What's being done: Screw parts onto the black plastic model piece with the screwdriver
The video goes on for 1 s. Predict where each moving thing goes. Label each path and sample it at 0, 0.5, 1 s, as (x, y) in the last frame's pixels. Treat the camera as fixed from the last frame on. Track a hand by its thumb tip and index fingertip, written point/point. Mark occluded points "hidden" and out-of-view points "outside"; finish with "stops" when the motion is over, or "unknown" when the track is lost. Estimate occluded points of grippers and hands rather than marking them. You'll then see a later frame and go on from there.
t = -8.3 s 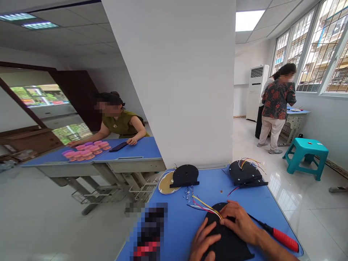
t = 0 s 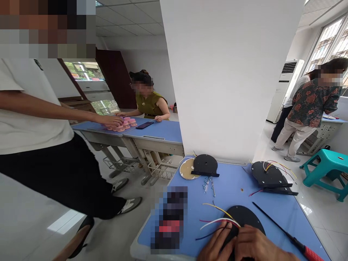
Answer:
right hand: (233, 259)/outside outside outside

